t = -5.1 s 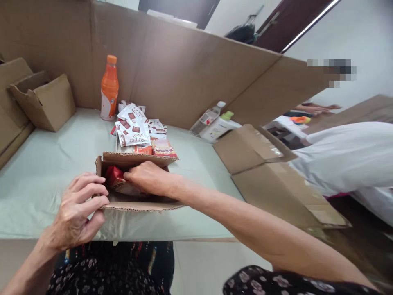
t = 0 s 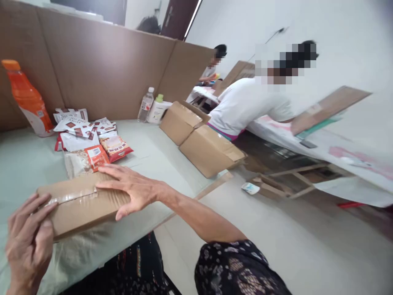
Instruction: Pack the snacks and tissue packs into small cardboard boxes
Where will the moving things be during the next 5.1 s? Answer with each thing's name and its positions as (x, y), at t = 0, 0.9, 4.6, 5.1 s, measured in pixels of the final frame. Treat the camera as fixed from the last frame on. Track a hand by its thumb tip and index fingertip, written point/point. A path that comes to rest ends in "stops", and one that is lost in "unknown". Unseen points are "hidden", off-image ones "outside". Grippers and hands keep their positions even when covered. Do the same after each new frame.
small taped cardboard box: (85, 202) (178, 151) (168, 128) (168, 128)
orange and beige snack pack: (86, 161) (86, 161) (120, 174) (147, 180)
left hand: (48, 216)/(58, 205) (119, 199)/(121, 190) unknown
right hand: (115, 219)/(96, 186) (190, 155)/(194, 139) (135, 172)/(136, 166) (163, 178)/(164, 175)

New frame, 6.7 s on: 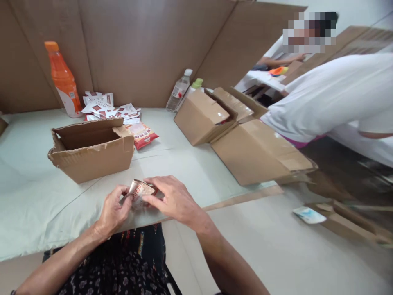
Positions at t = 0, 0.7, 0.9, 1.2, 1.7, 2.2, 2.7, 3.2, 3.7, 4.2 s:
small cardboard box with ragged flaps: (92, 151) (93, 154) (95, 156) (96, 158) (100, 153) (98, 161) (101, 165) (100, 163) (97, 162) (96, 161)
orange and beige snack pack: (141, 191) (216, 111) (137, 71) (94, 146) (93, 153) (93, 162) stops
white snack pouch: (98, 107) (98, 107) (98, 107) (98, 107) (98, 107) (101, 115) (106, 95) (85, 144) (91, 161) (92, 161)
left hand: (131, 195)/(132, 195) (64, 163)/(62, 148) (64, 168)/(72, 161) (64, 168)/(74, 166) (69, 172)/(77, 170) (62, 177)/(67, 175) (66, 180)/(70, 176) (66, 178)/(68, 176) stops
right hand: (143, 201)/(140, 186) (224, 102)/(224, 96) (133, 86)/(134, 107) (96, 142)/(104, 149) (92, 150)/(92, 154) (110, 117)/(110, 112) (115, 104)/(111, 105) (102, 131)/(100, 136) (102, 155)/(102, 162) (97, 148)/(97, 151)

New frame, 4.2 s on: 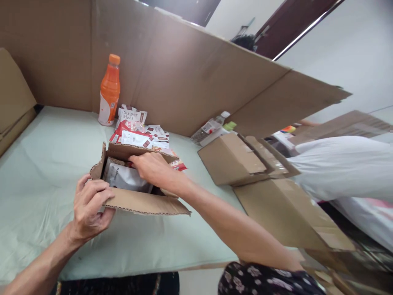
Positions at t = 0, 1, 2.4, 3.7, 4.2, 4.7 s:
small cardboard box with ragged flaps: (136, 180) (138, 180) (137, 181) (140, 177) (135, 177) (125, 169)
white snack pouch: (136, 140) (136, 140) (265, 106) (138, 179) hidden hidden
left hand: (109, 195)/(114, 197) (106, 195)/(113, 196) (108, 195)/(117, 196) (107, 187)/(108, 172) (106, 182)/(114, 174) (110, 176)/(113, 168)
right hand: (139, 166)/(134, 167) (135, 166)/(131, 166) (223, 133)/(215, 134) (156, 153)/(151, 162) (150, 174)/(147, 153) (146, 188)/(143, 156)

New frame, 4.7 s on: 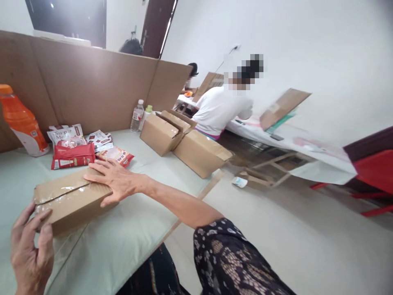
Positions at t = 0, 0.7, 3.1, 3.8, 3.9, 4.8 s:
small cardboard box with ragged flaps: (75, 199) (148, 199) (193, 164) stops
small cardboard box with barcode: hidden hidden (50, 217) (38, 218) (42, 217) (79, 205)
red-edged snack pack: (117, 157) (117, 157) (117, 157) (116, 166) (121, 171) (150, 154)
left hand: (47, 222)/(51, 210) (128, 229)/(124, 208) outside/(18, 254) outside unknown
right hand: (99, 206)/(84, 178) (168, 209)/(156, 183) (131, 212)/(124, 207) (118, 165)/(122, 165) (125, 172)/(128, 171) (155, 153)/(166, 166)

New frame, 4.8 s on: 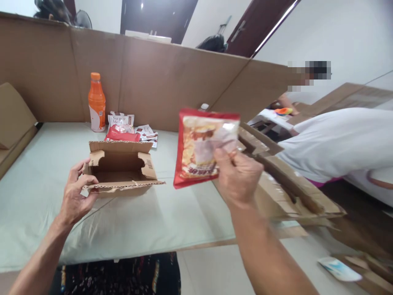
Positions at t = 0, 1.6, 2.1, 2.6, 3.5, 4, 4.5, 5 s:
small cardboard box with barcode: (121, 170) (129, 170) (130, 178) (131, 178) (132, 173) (131, 170) stops
red-edged snack pack: (206, 147) (133, 174) stops
white Super Meal pouch: (146, 132) (146, 132) (145, 131) (145, 130) (129, 165) (129, 155) (132, 162) (125, 160)
left hand: (92, 184)/(98, 185) (111, 187)/(118, 190) (107, 187)/(119, 190) (107, 189)/(117, 191) (113, 189)/(130, 176) (108, 191)/(114, 182) (106, 188)/(112, 181) (107, 182)/(112, 180)
right hand: (210, 150)/(218, 170) (168, 128)/(163, 129) (147, 130)/(149, 129) (148, 128)/(151, 129) (154, 163)/(145, 166) (150, 160)/(142, 160) (159, 163)/(152, 169) (144, 164)/(138, 163)

